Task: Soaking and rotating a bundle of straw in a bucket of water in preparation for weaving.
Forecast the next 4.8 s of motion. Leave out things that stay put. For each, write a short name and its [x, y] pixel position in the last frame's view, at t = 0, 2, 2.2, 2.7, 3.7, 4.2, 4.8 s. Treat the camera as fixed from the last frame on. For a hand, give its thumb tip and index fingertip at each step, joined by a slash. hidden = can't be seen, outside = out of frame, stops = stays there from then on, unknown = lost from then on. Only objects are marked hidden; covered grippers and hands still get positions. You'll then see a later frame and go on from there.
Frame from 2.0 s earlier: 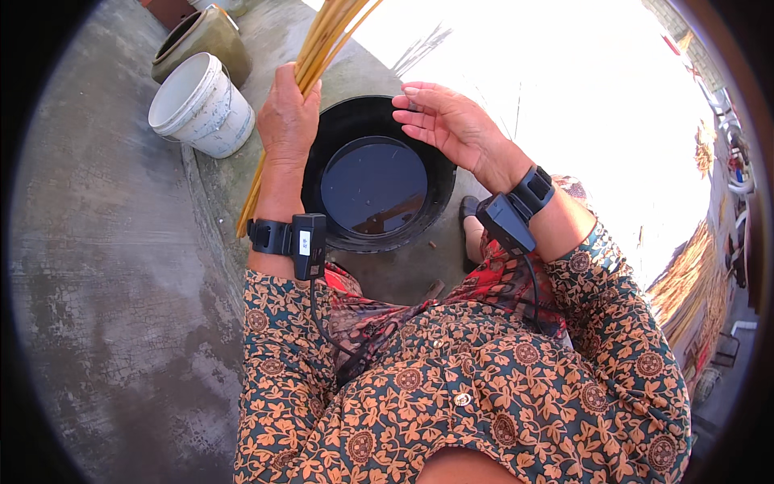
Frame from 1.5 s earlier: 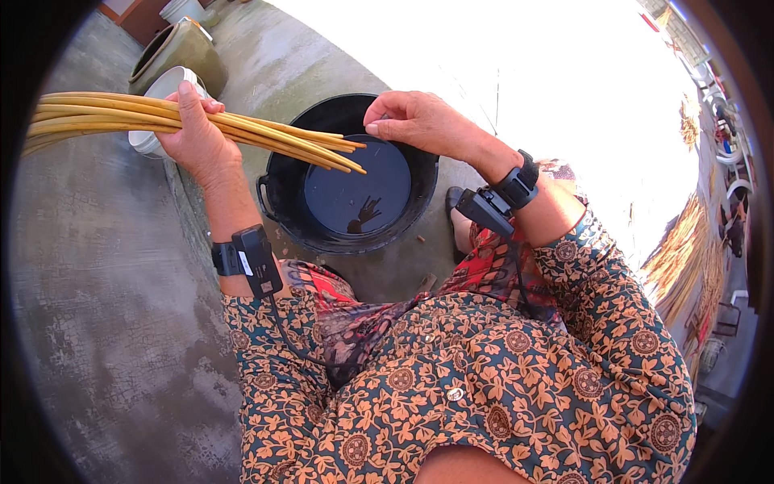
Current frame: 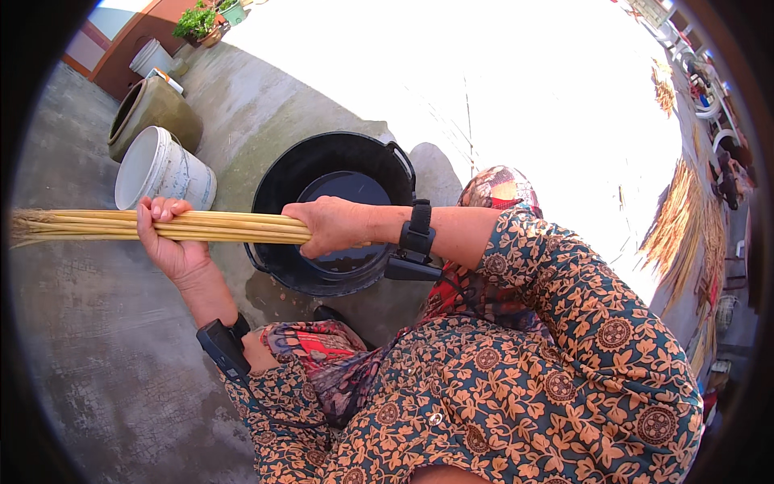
bundle of yellow straw stalks: [151, 225] [268, 226] [266, 228] [269, 203] stops
bundle of yellow straw stalks: [378, 180] [378, 180] [378, 180] [467, 186] [505, 190] [508, 195] [497, 191]
left hand: [139, 204]/[145, 200] [291, 253]/[257, 226] [290, 250]/[259, 226] [279, 217]/[262, 193] [276, 257]/[270, 252] [280, 269]/[275, 265] [283, 264]/[277, 257]
right hand: [308, 253]/[295, 231] [322, 230]/[326, 220] [322, 233]/[325, 223] [392, 102]/[376, 98] [504, 218]/[511, 207] [510, 207]/[536, 186] [501, 220]/[506, 214]

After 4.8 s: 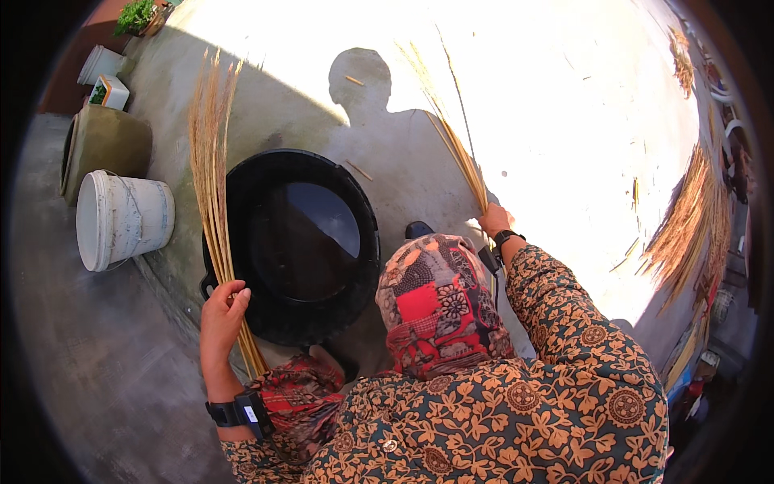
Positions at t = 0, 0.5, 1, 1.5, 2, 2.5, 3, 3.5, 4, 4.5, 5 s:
bundle of yellow straw stalks: [475, 184] [500, 102] [140, 182] [134, 226] [121, 251] [117, 274] [148, 274] [153, 256] [154, 228] [156, 219] [132, 245]
left hand: [245, 290]/[240, 282] [233, 231]/[227, 216] [149, 229]/[139, 196] [118, 243]/[136, 229] [105, 264]/[135, 255] [95, 280]/[115, 272] [87, 285]/[103, 275] [93, 282]/[109, 275] [136, 233]/[149, 207] [142, 231]/[169, 209] [136, 225]/[165, 219]
right hand: [481, 214]/[487, 207] [492, 139]/[497, 142] [142, 189]/[154, 182] [232, 262]/[239, 254] [209, 285]/[231, 279] [231, 297]/[253, 290] [265, 257]/[275, 249] [346, 171]/[324, 199] [292, 175]/[265, 202] [249, 277]/[274, 277] [361, 182]/[364, 188]

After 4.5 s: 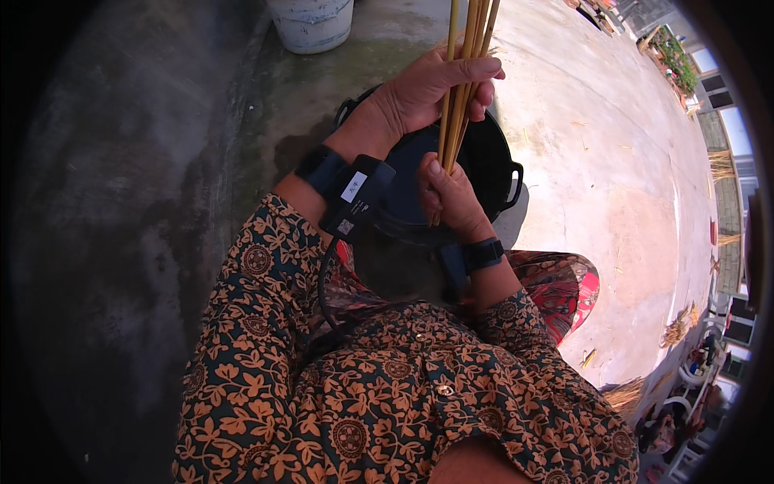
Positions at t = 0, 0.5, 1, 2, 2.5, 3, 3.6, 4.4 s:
bundle of yellow straw stalks: [469, 54] [459, 40] [438, 66] [441, 48] [456, 57] [452, 50] [528, 121] [531, 134]
left hand: [490, 54]/[492, 70] [489, 44]/[477, 65] [462, 73]/[451, 97] [459, 57]/[457, 73] [467, 46]/[488, 67] [481, 39]/[487, 67] [415, 180]/[406, 174] [388, 214]/[382, 202]
right hand: [429, 157]/[427, 177] [460, 186]/[454, 191] [414, 206]/[407, 214] [480, 96]/[460, 99] [454, 89]/[472, 76] [436, 118]/[439, 121] [511, 121]/[505, 137] [513, 131]/[505, 146]

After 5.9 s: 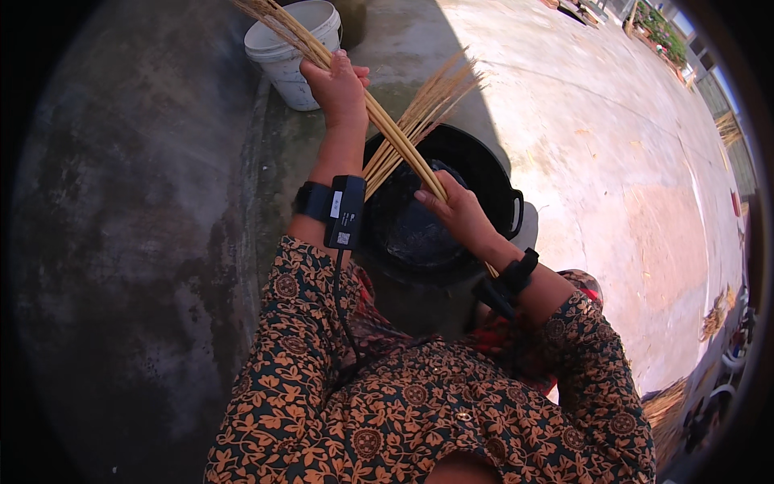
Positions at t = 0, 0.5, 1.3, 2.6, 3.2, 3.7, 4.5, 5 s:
bundle of yellow straw stalks: [370, 109] [364, 115] [362, 119] [387, 96] [419, 102] [431, 104] [385, 85] [388, 71]
left hand: [339, 47]/[325, 49] [319, 40]/[322, 39] [291, 45]/[311, 47] [374, 48]/[388, 67] [428, 68]/[441, 90] [440, 70]/[455, 94] [410, 62]/[426, 81] [422, 62]/[436, 82]
right hand: [418, 191]/[432, 188] [419, 200]/[428, 213] [423, 199]/[432, 211] [426, 180]/[444, 186] [433, 176]/[447, 176] [430, 181]/[443, 194] [436, 175]/[456, 175] [437, 179]/[453, 174]

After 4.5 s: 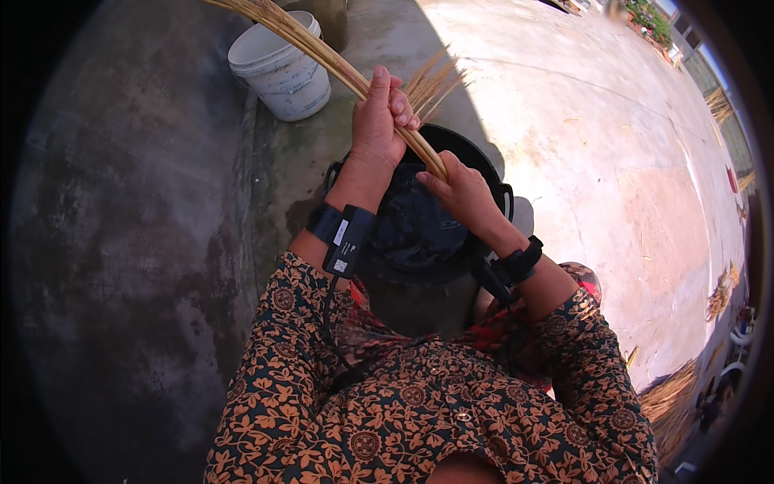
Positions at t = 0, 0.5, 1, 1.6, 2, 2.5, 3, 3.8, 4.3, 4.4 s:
bundle of yellow straw stalks: [363, 90] [364, 76] [390, 78] [385, 77] [389, 77] [393, 76] [553, 120] [547, 119] [560, 128] [560, 127]
left hand: [384, 64]/[402, 82] [395, 64]/[411, 82] [419, 75]/[435, 98] [415, 73]/[426, 92] [415, 74]/[427, 92] [430, 81]/[430, 95] [509, 183]/[497, 168] [516, 198]/[509, 196] [513, 192]/[501, 191] [512, 194]/[500, 192]
right hand: [421, 175]/[441, 173] [422, 179]/[438, 172] [416, 183]/[430, 187] [408, 184]/[422, 191] [410, 184]/[422, 194] [469, 122]/[460, 111] [533, 103]/[521, 110] [553, 95]/[532, 114] [580, 95]/[563, 93] [583, 96]/[565, 96]

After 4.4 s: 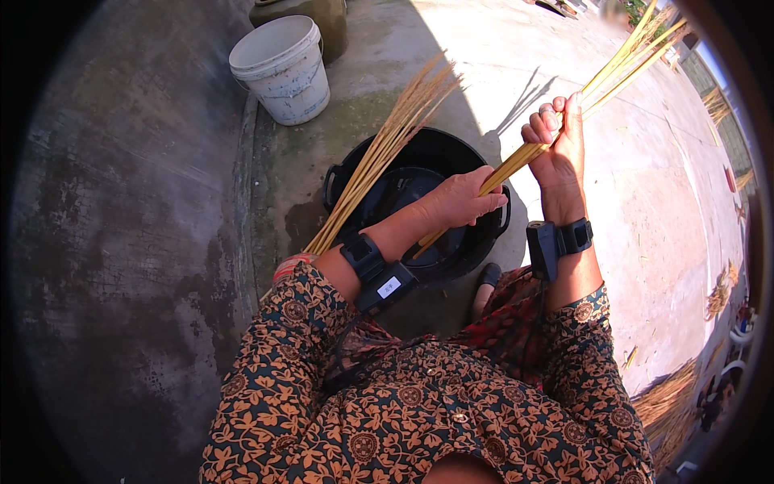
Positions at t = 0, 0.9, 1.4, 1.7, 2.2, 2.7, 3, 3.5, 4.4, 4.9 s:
bundle of yellow straw stalks: [553, 127] [556, 142] [565, 140] [553, 137] [562, 137] [553, 133] [550, 132] [560, 143] [562, 132] [549, 112]
left hand: [506, 195]/[495, 193] [474, 184]/[460, 173] [472, 181]/[457, 170] [471, 180]/[456, 171] [512, 211]/[499, 213] [507, 200]/[494, 193] [502, 206]/[488, 198] [478, 159]/[465, 166] [485, 151]/[482, 177] [486, 144]/[492, 171]
right hand: [574, 95]/[557, 96] [607, 104]/[597, 115] [605, 103]/[592, 109] [552, 102]/[542, 113] [583, 104]/[565, 117] [567, 101]/[552, 124] [561, 98]/[549, 109] [596, 107]/[581, 116] [574, 96]/[564, 94] [520, 102]/[509, 84]

